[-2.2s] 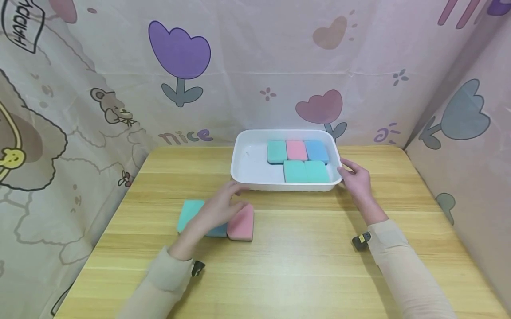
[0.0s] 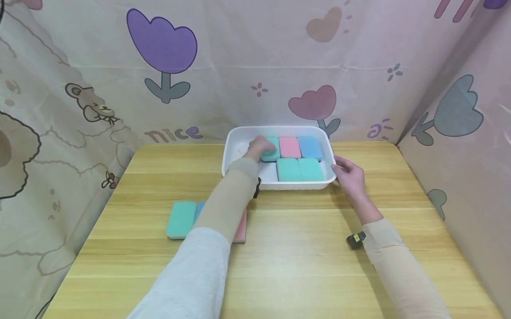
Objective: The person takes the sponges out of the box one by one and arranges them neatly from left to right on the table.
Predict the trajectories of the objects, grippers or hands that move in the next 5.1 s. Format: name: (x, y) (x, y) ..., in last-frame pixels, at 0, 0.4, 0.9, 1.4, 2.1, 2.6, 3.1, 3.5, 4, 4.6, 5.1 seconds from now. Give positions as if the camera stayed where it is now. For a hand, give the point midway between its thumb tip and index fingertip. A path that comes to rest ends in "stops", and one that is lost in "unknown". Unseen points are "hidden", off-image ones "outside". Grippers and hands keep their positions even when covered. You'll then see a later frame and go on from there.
teal sponge: (271, 149) (272, 149) (271, 148) (270, 146) (265, 140) (260, 144) (255, 154) (253, 167) (257, 189) (263, 210) (266, 220)
left hand: (265, 146) (265, 146) (260, 143) (259, 142) (250, 134) (244, 139) (237, 151) (236, 165) (239, 186) (248, 204) (255, 210)

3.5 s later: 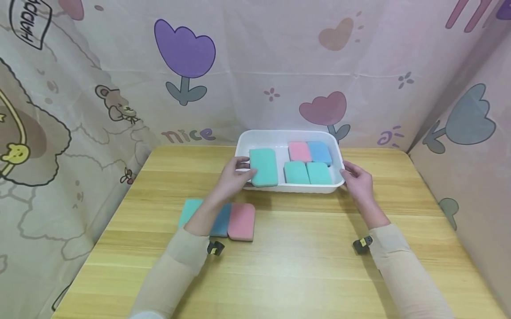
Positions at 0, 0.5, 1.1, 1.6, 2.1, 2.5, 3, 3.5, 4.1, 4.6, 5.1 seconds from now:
teal sponge: (263, 167) (267, 188) (272, 208) (275, 219) (276, 220) (275, 217) (276, 217) (270, 221) stops
left hand: (247, 165) (250, 184) (258, 203) (264, 209) (269, 212) (271, 219) (268, 226) (265, 229) (264, 228) (271, 188) (271, 152)

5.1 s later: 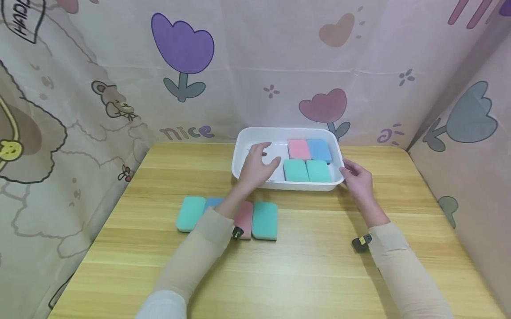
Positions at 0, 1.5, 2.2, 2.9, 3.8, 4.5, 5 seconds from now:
teal sponge: (295, 170) (297, 171) (297, 171) (299, 170) (294, 155) (292, 159) (296, 180)
left hand: (271, 150) (291, 160) (291, 163) (288, 162) (279, 142) (276, 147) (282, 166)

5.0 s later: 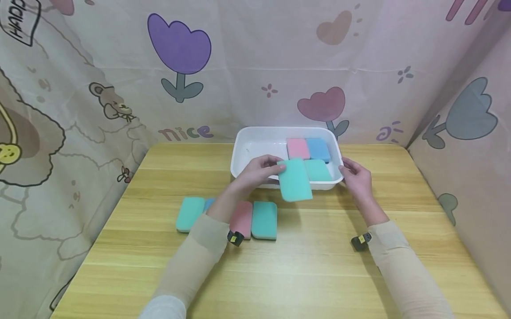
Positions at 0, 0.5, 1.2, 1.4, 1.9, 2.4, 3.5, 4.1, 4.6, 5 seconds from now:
teal sponge: (295, 180) (297, 202) (296, 219) (295, 218) (293, 218) (290, 223) stops
left hand: (280, 166) (287, 186) (291, 203) (290, 202) (285, 203) (283, 208) (235, 150) (229, 152) stops
right hand: (340, 162) (340, 162) (339, 162) (339, 162) (340, 163) (340, 162) (340, 162) (339, 162) (329, 146) (314, 167)

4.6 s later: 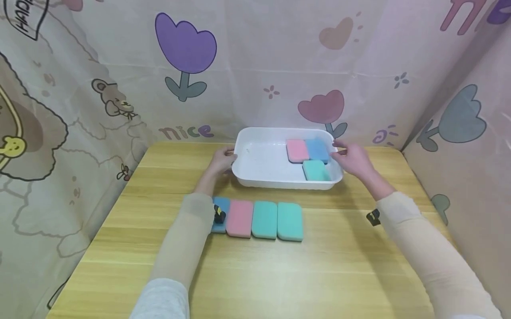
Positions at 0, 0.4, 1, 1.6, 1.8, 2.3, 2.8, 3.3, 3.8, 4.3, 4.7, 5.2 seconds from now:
teal sponge: (316, 170) (316, 170) (314, 169) (313, 168) (314, 168) (316, 164) (324, 158) (328, 167) (324, 192) (321, 210) (322, 213) (319, 220)
right hand: (329, 147) (314, 167) (310, 169) (315, 166) (316, 165) (318, 157) (329, 151) (336, 160) (329, 184) (324, 203) (322, 204) (320, 211)

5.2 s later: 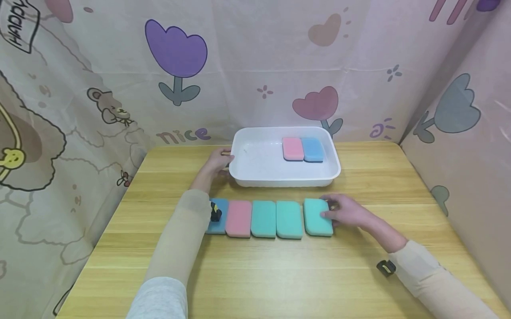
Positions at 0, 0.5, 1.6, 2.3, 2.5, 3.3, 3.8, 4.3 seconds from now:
right hand: (317, 208) (314, 211) (318, 170) (293, 136) (291, 138) (287, 146) (285, 141) (284, 141)

